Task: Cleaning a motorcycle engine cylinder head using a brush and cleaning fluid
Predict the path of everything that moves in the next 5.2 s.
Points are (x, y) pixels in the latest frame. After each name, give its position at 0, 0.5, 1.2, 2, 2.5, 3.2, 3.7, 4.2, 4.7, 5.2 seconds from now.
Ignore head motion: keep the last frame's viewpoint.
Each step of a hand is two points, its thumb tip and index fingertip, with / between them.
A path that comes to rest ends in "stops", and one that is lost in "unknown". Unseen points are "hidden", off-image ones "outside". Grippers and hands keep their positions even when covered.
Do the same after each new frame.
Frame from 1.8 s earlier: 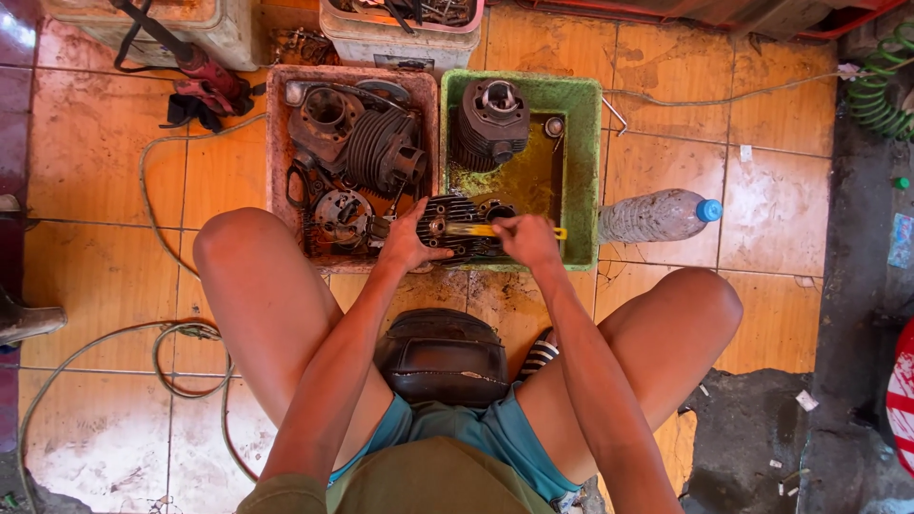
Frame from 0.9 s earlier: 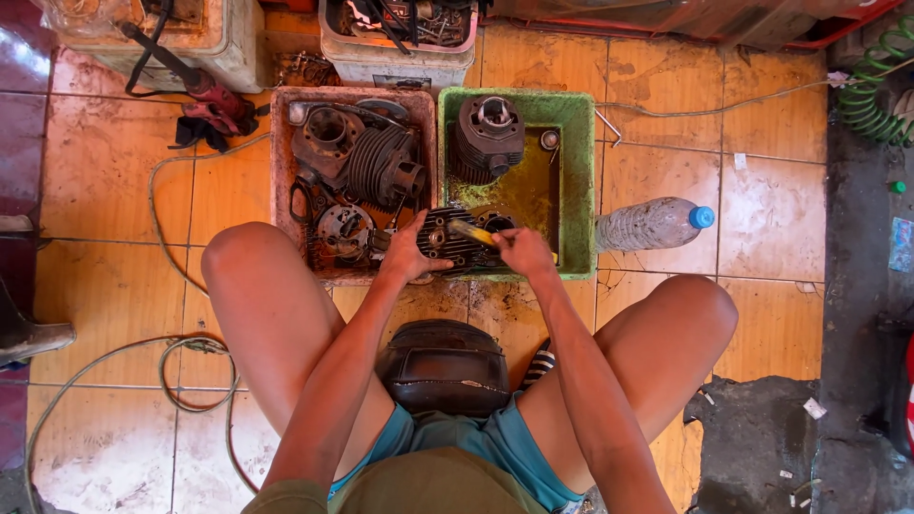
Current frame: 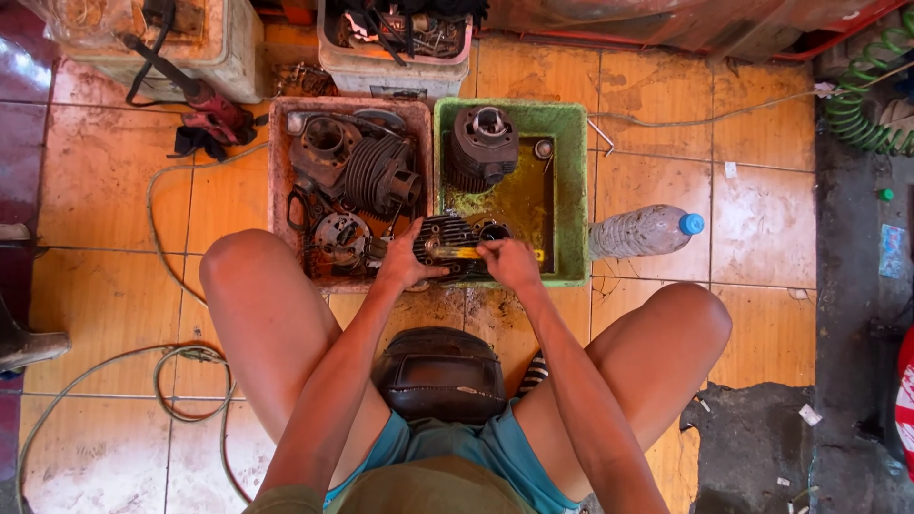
yellow-handled brush: (488, 253) (502, 244) (490, 248) (508, 248) (492, 239) (497, 234) (497, 232) (499, 235) (498, 230) (497, 237)
right hand: (478, 248)/(476, 248) (493, 241)/(492, 245) (480, 243)/(477, 246) (498, 245)/(499, 249) (481, 236)/(482, 238) stops

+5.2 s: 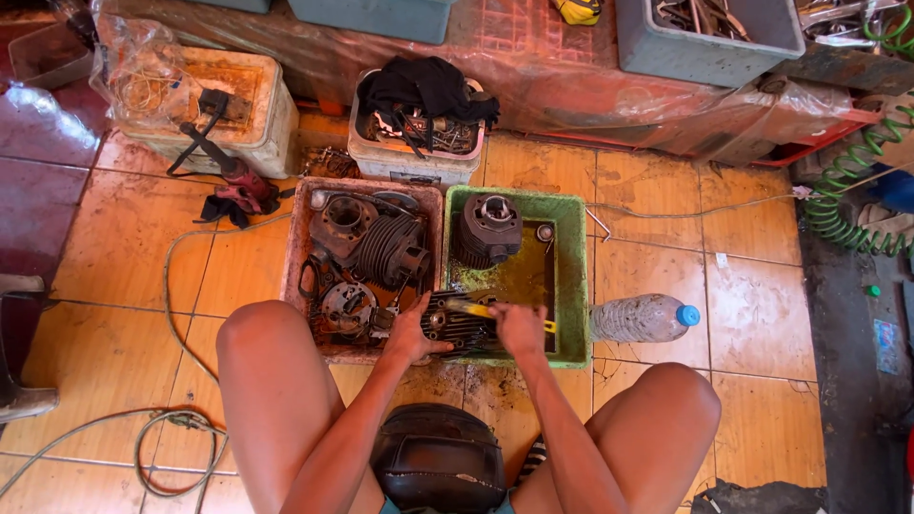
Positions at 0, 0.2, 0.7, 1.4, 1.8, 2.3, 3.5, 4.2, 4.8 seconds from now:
yellow-handled brush: (501, 316) (496, 316) (511, 328) (517, 328) (512, 319) (476, 339) (430, 348) (437, 348) (512, 336)
left hand: (449, 354)/(426, 303) (448, 354)/(426, 302) (449, 352)/(426, 298) (449, 353)/(425, 297) (451, 353)/(425, 297) (448, 349)/(427, 297) (424, 312)/(426, 293) (422, 311)/(425, 296) (426, 321)/(429, 295)
right hand: (491, 311)/(493, 315) (490, 315)/(486, 316) (500, 323)/(500, 325) (506, 323)/(510, 328) (496, 317)/(506, 315) (464, 345)/(461, 322) (419, 371)/(422, 371) (430, 358)/(429, 361) (495, 332)/(500, 328)

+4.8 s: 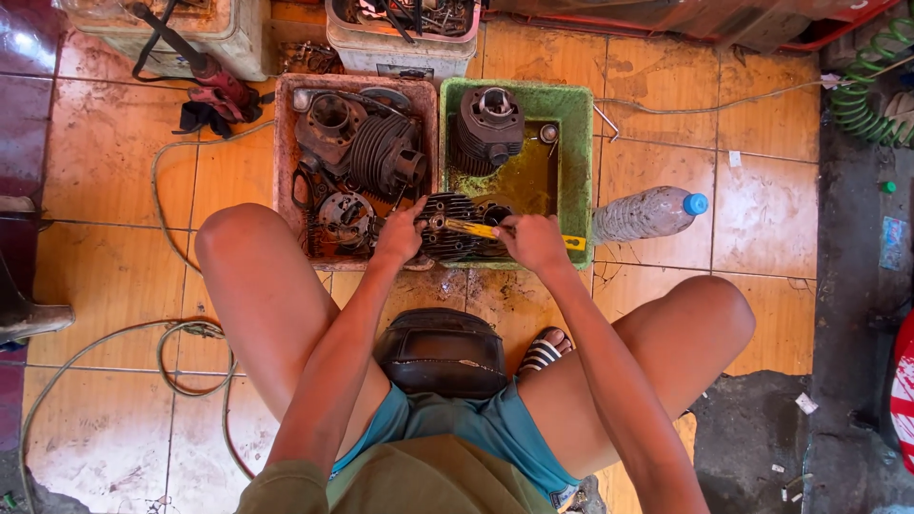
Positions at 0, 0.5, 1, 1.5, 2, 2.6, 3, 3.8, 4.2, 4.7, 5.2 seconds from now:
yellow-handled brush: (514, 234) (516, 243) (507, 245) (513, 243) (505, 245) (509, 245) (513, 244) (517, 245) (532, 246) (522, 244) (488, 251)
left hand: (426, 225)/(428, 199) (433, 244)/(430, 208) (440, 248)/(444, 219) (421, 252)/(420, 222) stops
right hand: (497, 231)/(501, 228) (496, 240)/(509, 241) (488, 245)/(504, 247) (497, 245)/(507, 243) (486, 248)/(497, 246) (493, 247)/(502, 247) (494, 249)/(508, 247) (499, 242)/(504, 242) (514, 252)/(527, 252) (504, 250)/(512, 243) (472, 256)/(477, 248)

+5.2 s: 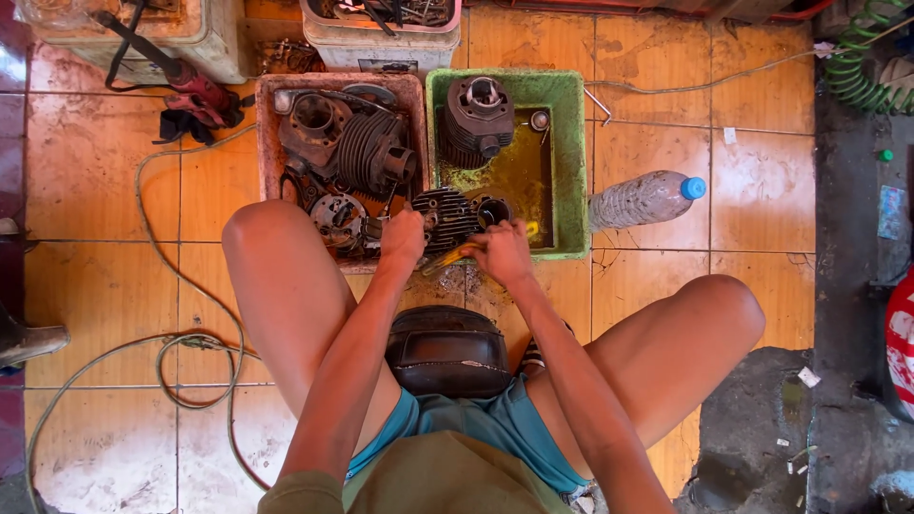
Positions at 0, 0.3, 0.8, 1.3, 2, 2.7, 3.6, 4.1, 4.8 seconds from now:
yellow-handled brush: (481, 247) (488, 247) (508, 244) (497, 250) (497, 245) (497, 244) (495, 246) (504, 241) (509, 243)
right hand: (465, 253)/(471, 244) (470, 253)/(477, 246) (494, 249)/(503, 247) (473, 252)/(486, 252) (479, 254)/(491, 251) (480, 253)/(494, 244) (480, 253)/(496, 245) (486, 246)/(503, 241) (491, 245)/(503, 240)

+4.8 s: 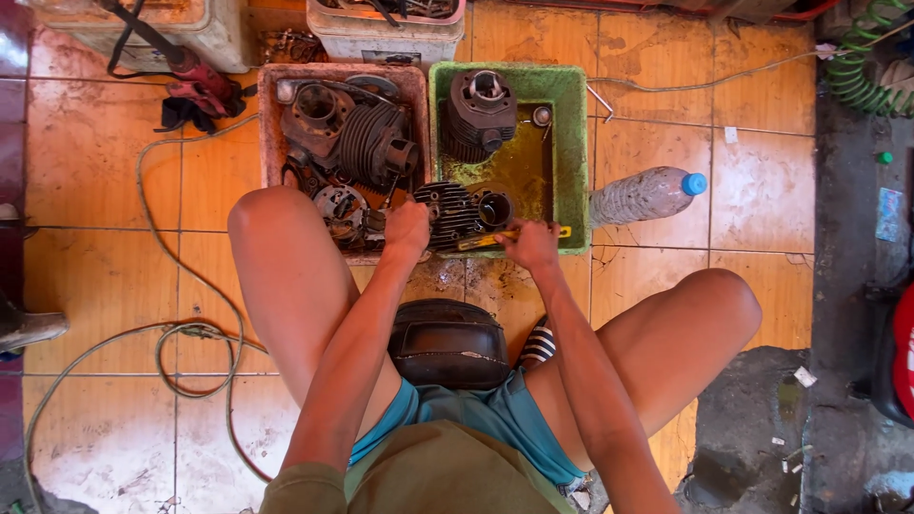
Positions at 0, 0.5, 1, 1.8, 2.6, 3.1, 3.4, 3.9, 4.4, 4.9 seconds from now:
yellow-handled brush: (514, 237) (511, 238) (502, 241) (495, 237) (504, 236) (490, 245) (498, 238) (508, 238) (487, 237) (494, 220)
left hand: (418, 226)/(421, 228) (418, 226)/(423, 227) (419, 229)/(424, 233) (418, 232)/(420, 226) (420, 233)/(415, 211) (418, 232)/(419, 217) (422, 233)/(414, 209) stops
right hand: (496, 239)/(509, 234) (493, 239)/(498, 236) (482, 241)/(484, 237) (480, 240)/(487, 237) (488, 237)/(494, 235) (474, 245)/(481, 242) (477, 238)/(487, 234) (495, 233)/(502, 234) (469, 233)/(475, 234) (482, 215)/(485, 219)

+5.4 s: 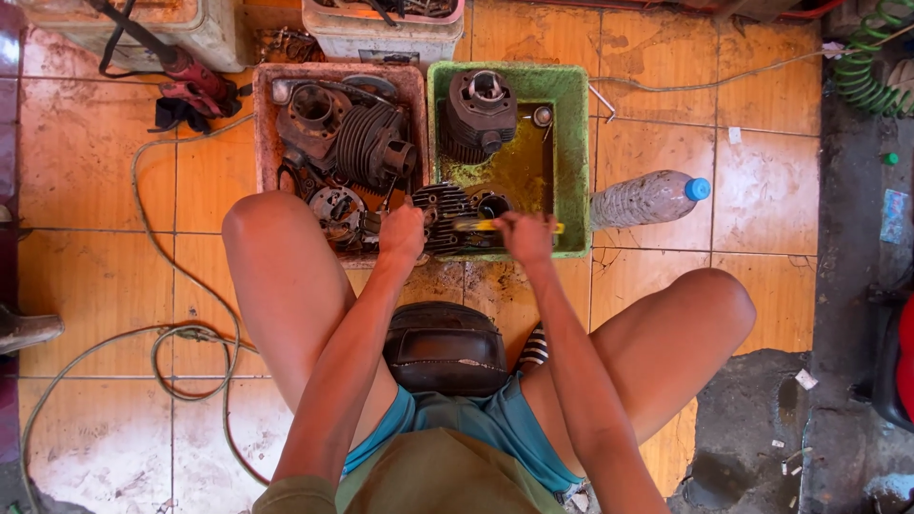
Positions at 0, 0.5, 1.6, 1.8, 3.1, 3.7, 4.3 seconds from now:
yellow-handled brush: (508, 226) (509, 228) (491, 230) (508, 229) (490, 234) (503, 234) (508, 234)
left hand: (417, 243)/(405, 211) (418, 243)/(406, 212) (419, 244)/(406, 213) (419, 243)/(408, 216) (415, 243)/(412, 225) (414, 244)/(411, 232) (414, 239)/(410, 224)
right hand: (493, 221)/(501, 224) (495, 223)/(503, 225) (475, 226)/(481, 228) (494, 222)/(500, 224) (477, 231)/(482, 231) (484, 231)/(491, 233) (490, 229)/(507, 239)

